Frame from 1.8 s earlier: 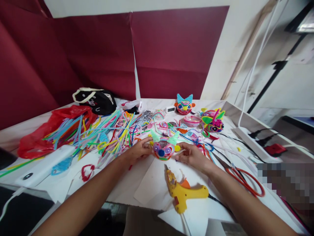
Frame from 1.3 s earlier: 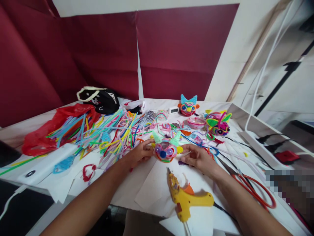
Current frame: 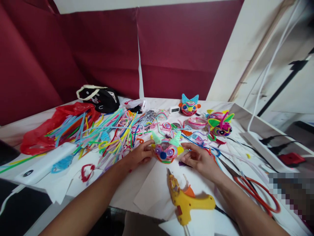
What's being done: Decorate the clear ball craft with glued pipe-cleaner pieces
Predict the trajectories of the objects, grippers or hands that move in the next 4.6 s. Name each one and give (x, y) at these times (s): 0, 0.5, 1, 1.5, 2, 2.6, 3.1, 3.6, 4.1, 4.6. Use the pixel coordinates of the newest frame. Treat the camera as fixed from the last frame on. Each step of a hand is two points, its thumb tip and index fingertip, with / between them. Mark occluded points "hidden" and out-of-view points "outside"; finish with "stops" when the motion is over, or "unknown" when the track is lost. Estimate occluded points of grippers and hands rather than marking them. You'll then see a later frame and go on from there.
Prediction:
clear ball craft with mint-green ears: (166, 151) (168, 153) (175, 156) stops
left hand: (156, 155)/(156, 143) (161, 157)/(160, 147) (167, 158)/(165, 148) (165, 159)/(165, 147) (160, 154)/(160, 143) (153, 145)/(153, 139) (149, 136)/(148, 132) (152, 124)/(154, 122) (165, 113)/(164, 110) (164, 114)/(162, 111)
right hand: (181, 159)/(180, 147) (178, 160)/(178, 150) (184, 162)/(188, 155) (188, 163)/(188, 152) (195, 160)/(190, 150) (207, 145)/(205, 147) (209, 137)/(204, 138) (203, 141)/(200, 145) (202, 140)/(199, 144) (201, 141)/(197, 144)

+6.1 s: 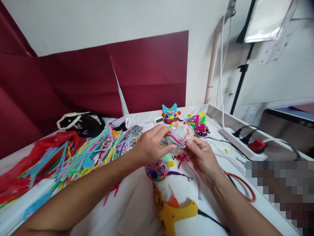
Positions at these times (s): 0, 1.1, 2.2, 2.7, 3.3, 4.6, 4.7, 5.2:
clear plastic bag of beads: (179, 134) (192, 130) (173, 137) (163, 138) (150, 136) (157, 136) (157, 136) (151, 133)
short mint-green pipe cleaner: (175, 140) hidden (175, 137) (175, 143) (170, 146) (178, 145) (178, 145) (188, 134)
left hand: (175, 145)/(171, 138) (180, 143)/(178, 149) (157, 135)/(159, 131) (163, 139)/(163, 137) (162, 142)/(160, 139) (167, 144)/(162, 144) (167, 144)/(162, 144) (148, 134)/(147, 134)
right hand: (186, 140)/(184, 144) (186, 143)/(186, 146) (190, 140)/(188, 143) (186, 140)/(185, 137) (169, 154)/(169, 145) (181, 146)/(176, 144) (181, 147)/(176, 144) (202, 134)/(202, 135)

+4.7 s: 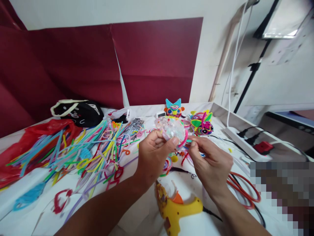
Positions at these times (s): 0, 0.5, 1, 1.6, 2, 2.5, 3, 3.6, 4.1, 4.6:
clear plastic bag of beads: (171, 130) (165, 125) (159, 129) (153, 133) (155, 138) (120, 177) (108, 192) (131, 138) (134, 146) (134, 146)
short mint-green pipe cleaner: (189, 141) (198, 130) (199, 136) hidden hidden hidden hidden (183, 137) (188, 135) (184, 143)
left hand: (179, 139)/(172, 139) (159, 127)/(156, 127) unknown
right hand: (192, 143)/(187, 140) (214, 131)/(214, 132) (195, 135)/(198, 140) (169, 156)/(172, 145) (170, 159)/(169, 147) (144, 216)/(137, 198) (127, 234)/(119, 221) (187, 140)/(181, 132) (187, 141)/(189, 131) (186, 144)/(190, 131)

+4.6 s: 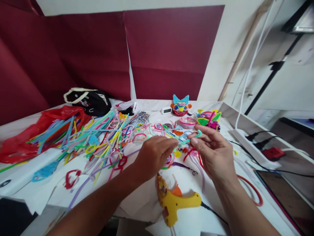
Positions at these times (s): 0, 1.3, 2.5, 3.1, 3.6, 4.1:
short mint-green pipe cleaner: (190, 139) (166, 140) (166, 143) (167, 146) (168, 147) (168, 153)
left hand: (176, 146)/(179, 143) (155, 145)/(156, 141) (156, 146)/(158, 142) (158, 149)/(161, 146) (161, 151)/(163, 149) (164, 153)/(165, 152)
right hand: (192, 140)/(197, 127) (181, 147)/(181, 148) (177, 151)/(177, 152) (174, 153)/(172, 152) (174, 152)/(174, 152) (173, 154)/(173, 154)

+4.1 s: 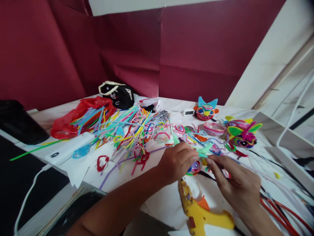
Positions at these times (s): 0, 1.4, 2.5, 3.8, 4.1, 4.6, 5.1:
short mint-green pipe cleaner: (203, 158) (222, 147) (221, 141) hidden hidden hidden hidden
right hand: (208, 161)/(209, 161) (224, 153)/(224, 152) (223, 144)/(222, 140) (201, 126)/(195, 126) (163, 116)/(156, 117) (144, 109)/(146, 105) (148, 104)/(152, 103)

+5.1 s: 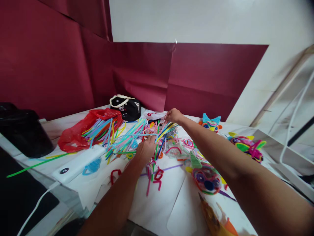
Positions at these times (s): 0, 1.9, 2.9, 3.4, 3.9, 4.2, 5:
long light-blue pipe cleaner: hidden (155, 125) (158, 126) (191, 85) (219, 126) (249, 169) (273, 195)
left hand: (156, 144)/(156, 139) (151, 136)/(153, 133) (152, 137)/(154, 135) (150, 137)/(152, 134) (157, 135)/(155, 133) (189, 160)/(185, 155) (206, 159)/(203, 151)
right hand: (162, 118)/(164, 117) (154, 125)/(155, 125) (160, 110)/(162, 111) (204, 70)/(197, 74) unknown

